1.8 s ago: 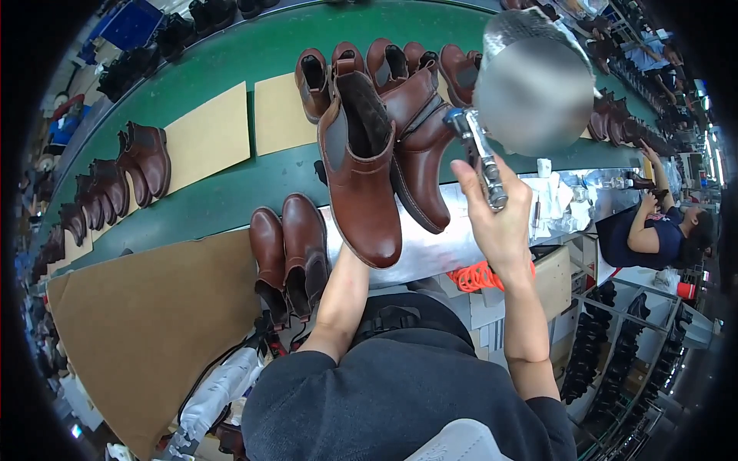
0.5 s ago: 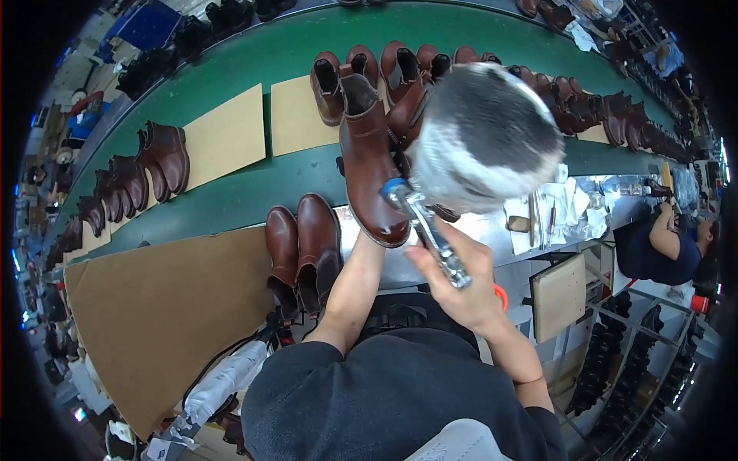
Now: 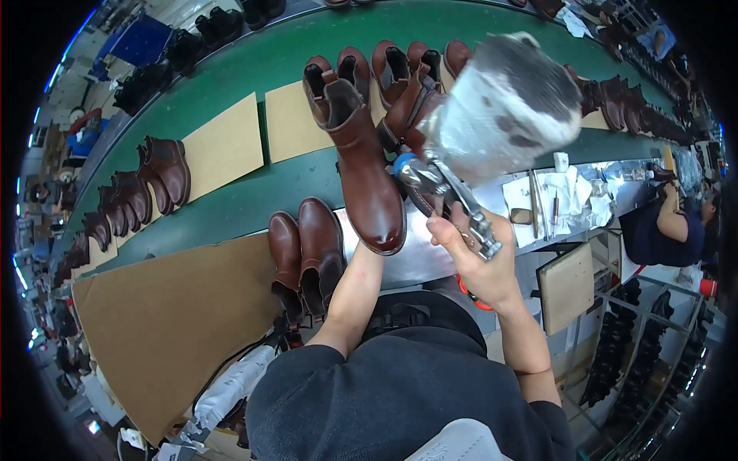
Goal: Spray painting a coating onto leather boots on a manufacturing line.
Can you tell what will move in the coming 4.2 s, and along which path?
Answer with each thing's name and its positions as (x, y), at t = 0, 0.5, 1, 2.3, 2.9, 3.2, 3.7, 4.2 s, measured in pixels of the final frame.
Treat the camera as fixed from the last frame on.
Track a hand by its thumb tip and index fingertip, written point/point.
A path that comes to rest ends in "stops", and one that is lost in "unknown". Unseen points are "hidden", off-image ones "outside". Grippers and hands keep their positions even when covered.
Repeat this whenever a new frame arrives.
spray gun with wrapped cup: (473, 144) (501, 157) (437, 170) (434, 156) (480, 107) (523, 124) (515, 162) (497, 171)
pair of brown leather boots: (386, 159) (393, 154) (374, 150) (346, 168) (335, 120) (242, 111) (252, 127) (240, 138)
left hand: (417, 171)/(408, 143) (420, 169)/(413, 142) (411, 148)/(406, 125) (414, 219)/(420, 197) (363, 176)/(367, 155) (256, 112)/(264, 97) (220, 128)/(224, 116) (244, 97)/(232, 89)
right hand: (430, 225)/(436, 200) (445, 237)/(461, 199) (406, 254)/(415, 214) (422, 235)/(428, 199) (432, 205)/(433, 158) (497, 170)/(492, 169) (494, 185)/(493, 186) (484, 198)/(482, 197)

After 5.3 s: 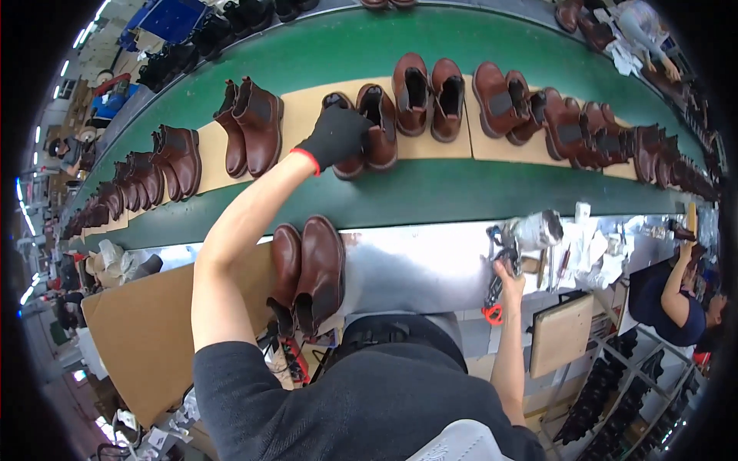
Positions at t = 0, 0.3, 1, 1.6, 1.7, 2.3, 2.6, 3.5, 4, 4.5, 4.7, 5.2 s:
pair of brown leather boots: (360, 130) (394, 239) (394, 249) (394, 249) (399, 249) (418, 257) (416, 259) (396, 260) (429, 215) (432, 200) (433, 206) (421, 238)
left hand: (362, 136)/(362, 135) (404, 294)/(408, 291) (326, 261)/(348, 255) (334, 254)/(363, 252) (329, 254)/(360, 250) (357, 248)/(384, 245) (357, 247)/(383, 241) (386, 276)/(391, 252) (387, 231)/(406, 217) (379, 207)/(409, 209) (382, 213)/(411, 214) (367, 210)/(389, 204)
right hand: (497, 265)/(500, 262) (493, 263)/(497, 259) (475, 278)/(486, 261) (466, 234)/(451, 238) (462, 223)/(444, 231) (458, 232)/(443, 233) (467, 237)/(440, 239) (451, 253)/(436, 239) (473, 215)/(449, 214) (477, 210)/(459, 216) (475, 212)/(454, 213) (471, 220)/(452, 211)

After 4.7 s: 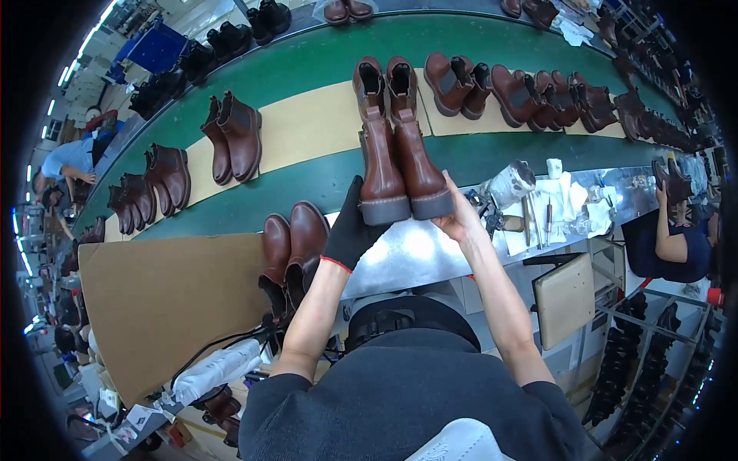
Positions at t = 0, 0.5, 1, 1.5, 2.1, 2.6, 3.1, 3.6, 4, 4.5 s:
spray gun with wrapped cup: (500, 192) (500, 192) (500, 192) (506, 203) (505, 153) (489, 133) (494, 142) (499, 135) (479, 149) (489, 138)
pair of brown leather boots: (404, 168) (402, 212) (402, 224) (402, 229) (409, 228) (410, 229) (414, 221) stops
left hand: (360, 181)/(386, 181) (349, 196)/(369, 191) (375, 189)/(384, 184) (370, 181)/(378, 178) (382, 181)/(388, 177) (386, 181)/(392, 177) (393, 174)/(399, 169) (389, 179)/(395, 173) (393, 181)/(400, 176) (391, 174)/(397, 169)
right hand: (445, 173)/(427, 180) (445, 185)/(428, 186) (462, 222)/(483, 213) (480, 225)/(481, 231) (480, 208)/(490, 208) (469, 179)/(482, 191) (466, 192)/(474, 188) (474, 169)/(484, 189) (455, 196)/(464, 187) (458, 183)/(474, 196)

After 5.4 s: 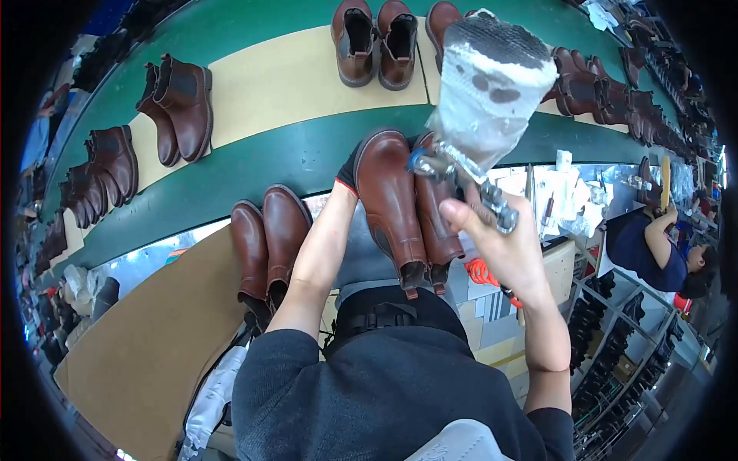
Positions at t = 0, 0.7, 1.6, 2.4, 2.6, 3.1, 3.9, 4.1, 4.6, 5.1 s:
spray gun with wrapped cup: (475, 129) (460, 146) (500, 145) (495, 160) (507, 152) (506, 173) (503, 175) (481, 157) (472, 156) (522, 168)
pair of brown leather boots: (407, 210) (401, 206) (424, 203) (423, 202) (420, 197) (400, 206) (395, 207) (390, 207) (398, 205) (402, 205)
left hand: (384, 145)/(398, 136) (392, 141)/(405, 132) (388, 138)/(409, 130) (392, 136)/(413, 130) (381, 150)/(392, 141) (376, 149)/(386, 142) (369, 150)/(378, 144) (371, 159)/(378, 150) (383, 142)/(394, 131) (378, 145)/(391, 135)
right hand: (448, 208)/(457, 208) (435, 237)/(444, 210) (469, 206)/(472, 205) (463, 230)/(468, 226) (457, 218)/(473, 240) (461, 235)/(474, 254) (460, 240)/(473, 258) (442, 238)/(456, 241) (435, 242)/(450, 207) (471, 234)/(483, 249)

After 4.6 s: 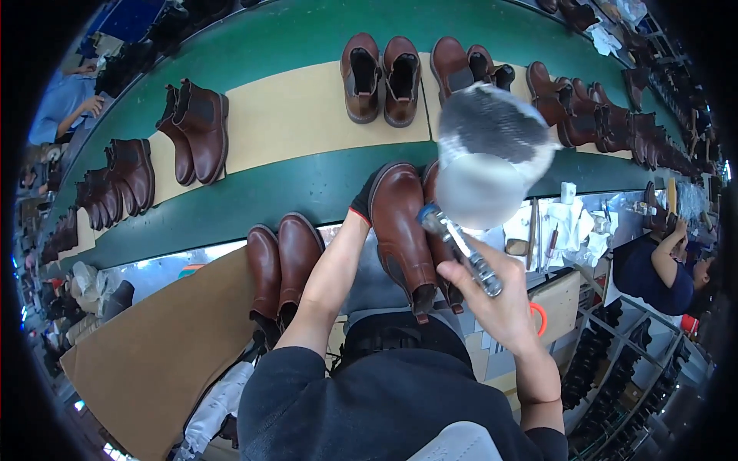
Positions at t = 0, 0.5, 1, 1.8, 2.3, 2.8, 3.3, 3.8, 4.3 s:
spray gun with wrapped cup: (479, 190) (523, 200) (514, 205) (523, 213) (489, 183) (508, 223) (501, 224) stops
pair of brown leather boots: (413, 235) (416, 236) (410, 237) (409, 232) (408, 229) (412, 231) (405, 220) (420, 238) (411, 250)
left hand: (400, 176)/(411, 166) (396, 178)/(408, 170) (384, 188)/(390, 182) unknown
right hand: (445, 266)/(459, 236) (477, 260)/(488, 274) (466, 266)/(475, 245) (484, 261)/(492, 277) (455, 248)/(464, 227) (485, 250)/(484, 253) (474, 284)/(493, 272) (443, 269)/(451, 271) (484, 265)/(500, 254)

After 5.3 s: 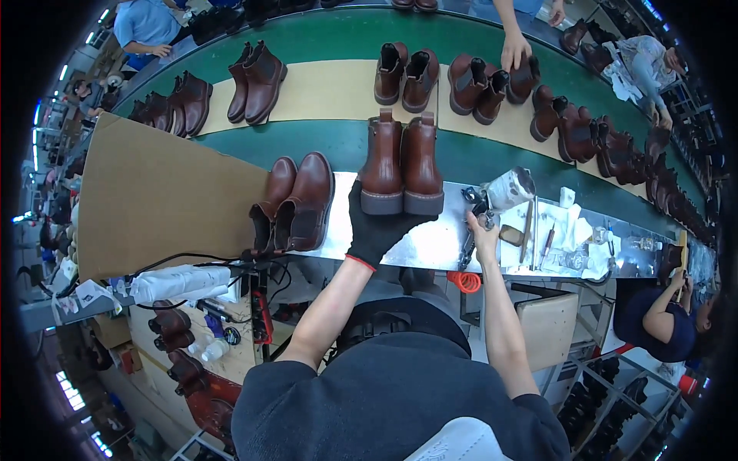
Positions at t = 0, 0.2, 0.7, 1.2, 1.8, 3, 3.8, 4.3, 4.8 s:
spray gun with wrapped cup: (496, 198) (495, 207) (502, 196) (502, 196) (502, 196) (477, 134) (479, 113) (483, 105) (427, 100)
pair of brown leather boots: (401, 165) (390, 188) (369, 206) (398, 169) (406, 161) (373, 158) (373, 136) stops
left hand: (363, 178)/(402, 160) (388, 219)/(384, 184) (371, 235)/(370, 200) (392, 163)/(396, 122) (379, 162)/(388, 147) (349, 155)/(365, 143) (336, 135)/(354, 121) (332, 144)/(352, 129) (336, 140)/(359, 126)
right hand: (470, 217)/(472, 220) (476, 222)/(486, 220) (388, 208)/(386, 203) (414, 140)/(433, 138) (464, 237)/(470, 238) (429, 176)/(441, 197) (433, 158)/(441, 155) (431, 139)/(441, 133) (383, 151)/(394, 138)

